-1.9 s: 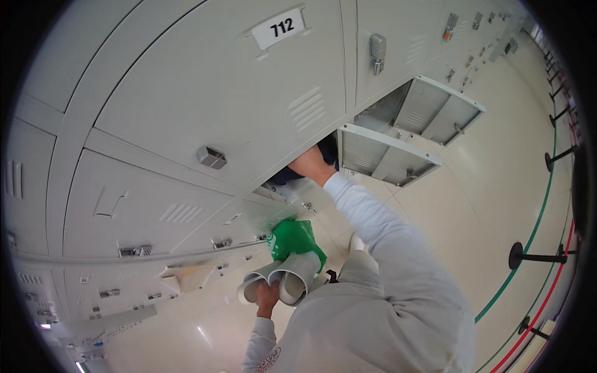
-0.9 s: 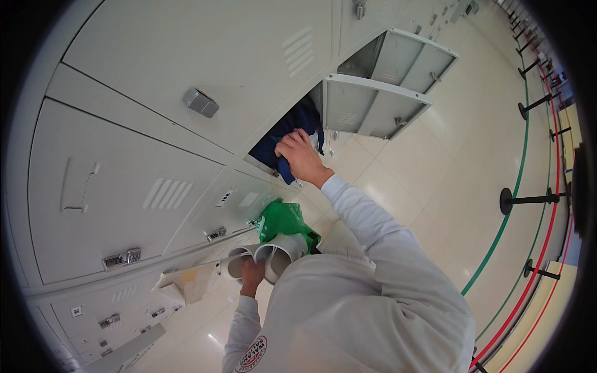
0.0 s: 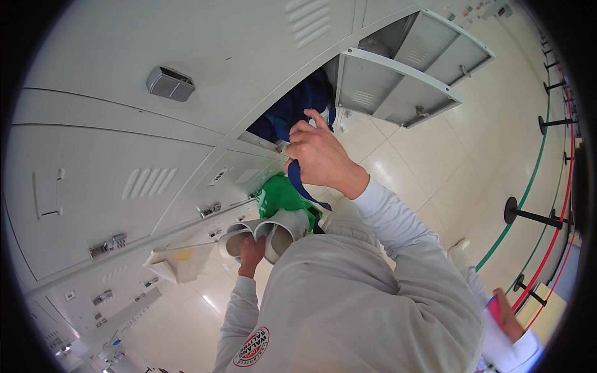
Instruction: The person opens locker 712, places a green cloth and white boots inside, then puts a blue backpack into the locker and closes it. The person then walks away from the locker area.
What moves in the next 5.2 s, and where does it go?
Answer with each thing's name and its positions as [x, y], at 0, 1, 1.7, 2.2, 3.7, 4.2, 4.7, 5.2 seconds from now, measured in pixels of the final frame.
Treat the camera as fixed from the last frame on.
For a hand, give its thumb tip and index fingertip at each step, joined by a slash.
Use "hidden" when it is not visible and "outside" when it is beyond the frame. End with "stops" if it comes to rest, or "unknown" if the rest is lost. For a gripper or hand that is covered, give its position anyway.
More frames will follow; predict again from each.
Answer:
navy and teal backpack: [294, 110] [307, 99] [298, 124] [305, 129] [397, 237] [442, 237] [371, 199] [380, 197]
white boots in a green bag: [276, 222] [284, 218] [286, 225] [277, 230] [293, 225] [317, 241] [324, 226] [354, 208]
left hand: [263, 237]/[258, 240] [274, 232]/[270, 238] [279, 239]/[273, 244] [268, 237]/[261, 240] [283, 240]/[280, 238] [290, 260]/[286, 255] [308, 252]/[304, 250] [349, 271]/[344, 263]
right hand: [295, 163]/[296, 159] [244, 106]/[249, 87] [327, 112]/[329, 104] [257, 147]/[258, 130] [434, 256]/[429, 251] [479, 233]/[472, 230] [388, 205]/[385, 202] [362, 216]/[351, 216]

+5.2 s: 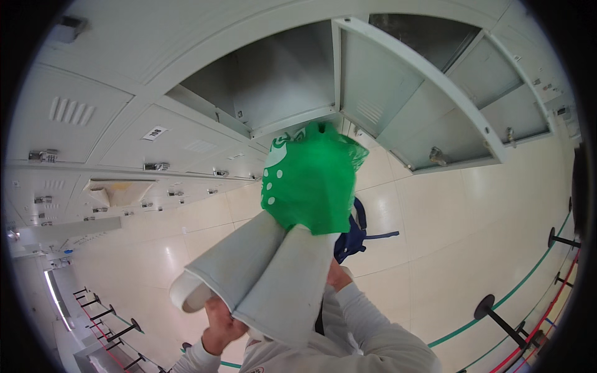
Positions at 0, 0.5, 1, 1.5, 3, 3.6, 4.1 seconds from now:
navy and teal backpack: [350, 238] [327, 228] [327, 228] [327, 228] [330, 226] [307, 307] [296, 324]
white boots in a green bag: [285, 238] [193, 193] [276, 96] [282, 77] [262, 81] stops
silver combination padlock: hidden hidden hidden hidden hidden [257, 366] [259, 326]
left hand: [250, 305]/[250, 293] [236, 236]/[231, 219] [301, 125]/[293, 119] [302, 88]/[285, 90] [326, 234]/[310, 235] outside outside/[214, 330]
right hand: [319, 249]/[309, 242] [345, 147]/[302, 141] [357, 157]/[354, 148] [305, 129]/[311, 116] [340, 260]/[343, 258] [450, 285]/[465, 208] [388, 283]/[392, 242]

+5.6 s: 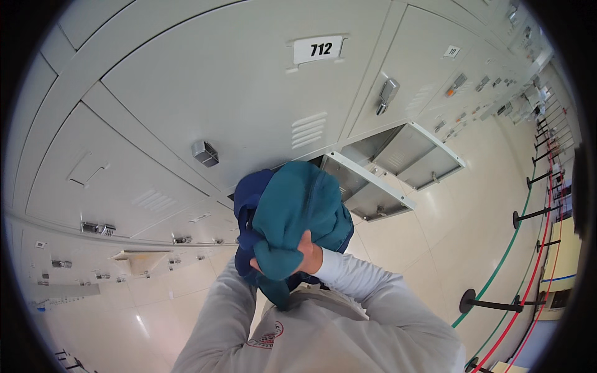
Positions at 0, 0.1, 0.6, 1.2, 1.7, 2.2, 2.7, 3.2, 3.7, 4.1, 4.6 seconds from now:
navy and teal backpack: [293, 222] [292, 221] [285, 217] [292, 222] [286, 218] [288, 214] [287, 214] [280, 213] [280, 205] [283, 203] [282, 199]
left hand: [272, 203]/[274, 203] [273, 211]/[275, 211] [301, 246]/[306, 246] [294, 246]/[299, 243] [263, 248]/[268, 245] [270, 243]/[260, 235] [256, 246]/[259, 247] [257, 236]/[267, 236] [267, 227]/[263, 220] [269, 201]/[263, 200] [250, 197]/[260, 210]
right hand: [260, 258]/[257, 247] [254, 244]/[251, 234] [266, 225]/[262, 211] [279, 180]/[283, 166] [321, 211]/[306, 214] [326, 216]/[313, 218] [330, 210]/[323, 202] [308, 181]/[305, 163] [296, 229]/[289, 202] [300, 213]/[301, 187] [283, 214]/[272, 196]

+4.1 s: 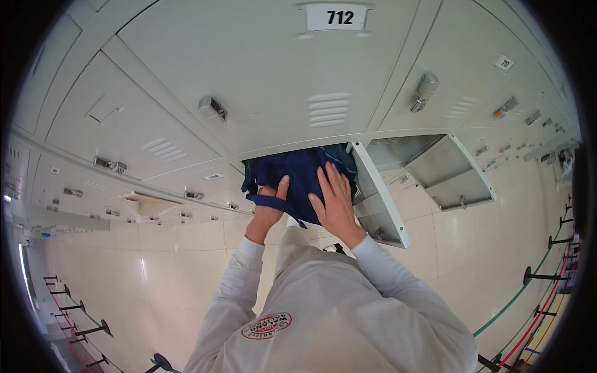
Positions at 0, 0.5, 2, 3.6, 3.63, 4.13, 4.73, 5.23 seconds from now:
navy and teal backpack: [298, 182] [299, 178] [302, 180] [289, 173] [290, 173] [302, 175] [309, 163] [299, 164]
left hand: [285, 176]/[281, 174] [269, 168]/[278, 183] [301, 202]/[300, 195] [290, 182]/[294, 190] [289, 183]/[295, 190] [279, 177]/[291, 172] [274, 147]/[283, 137] [280, 177]/[288, 177]
right hand: [313, 196]/[320, 170] [294, 192]/[287, 171] [321, 199]/[329, 181] [311, 152]/[331, 142] [312, 150]/[332, 140] [288, 177]/[285, 170] [292, 174]/[287, 154] [285, 153]/[274, 136]

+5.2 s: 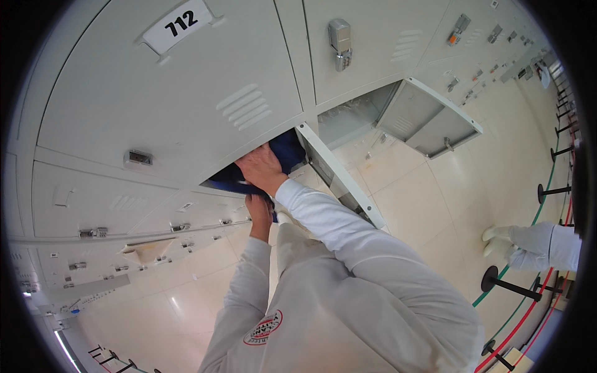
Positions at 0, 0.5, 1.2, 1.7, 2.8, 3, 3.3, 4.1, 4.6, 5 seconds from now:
navy and teal backpack: [266, 163] [258, 165] [259, 163] [260, 161] [278, 161] [289, 155] [285, 160] [284, 156] [277, 150] [269, 154]
left hand: [254, 181]/[262, 178] [246, 162]/[251, 156] [240, 152]/[250, 147] [242, 183]/[247, 181] [258, 278]/[258, 275] [253, 281]/[253, 278] [249, 281]/[249, 278] [251, 282]/[250, 279] [255, 268]/[253, 264] [263, 235]/[253, 228]
right hand: [245, 159]/[230, 147] [270, 177]/[273, 149] [253, 156]/[254, 145] [267, 163]/[269, 139] [254, 187]/[257, 177] [256, 174]/[258, 170] [264, 188]/[267, 186] [286, 207]/[292, 206] [235, 156]/[232, 155] [245, 172]/[245, 173]

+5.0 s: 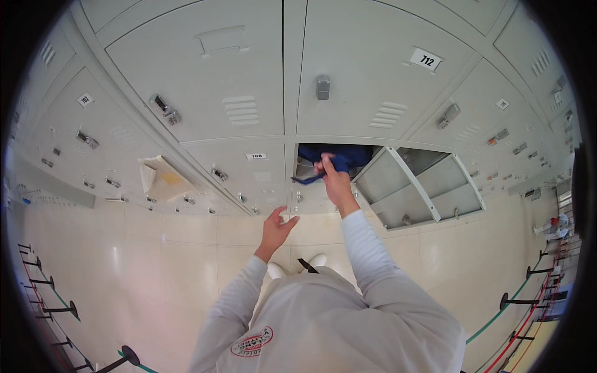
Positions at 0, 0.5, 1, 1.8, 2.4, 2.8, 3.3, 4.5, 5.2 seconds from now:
navy and teal backpack: [338, 157] [333, 163] [338, 162] [333, 165] [332, 166] [330, 165] [292, 169] [341, 174] [331, 171]
grey metal locker door: [396, 188] [396, 188] [396, 188] [396, 188] [396, 188] [385, 198] [332, 164] [362, 200] [376, 210]
left hand: [295, 220]/[287, 211] [328, 217]/[330, 215] [325, 185]/[326, 191] [320, 185]/[322, 188] [324, 181]/[322, 177] [320, 185]/[318, 181] [252, 211]/[255, 208] [325, 187]/[327, 190] [318, 182]/[318, 186]
right hand: [321, 158]/[318, 160] [332, 216]/[332, 216] [331, 178]/[337, 170] [325, 184]/[329, 187] [386, 237]/[390, 234] [377, 246]/[380, 239] [303, 186]/[314, 186] [348, 238]/[345, 241] [343, 173]/[345, 172]

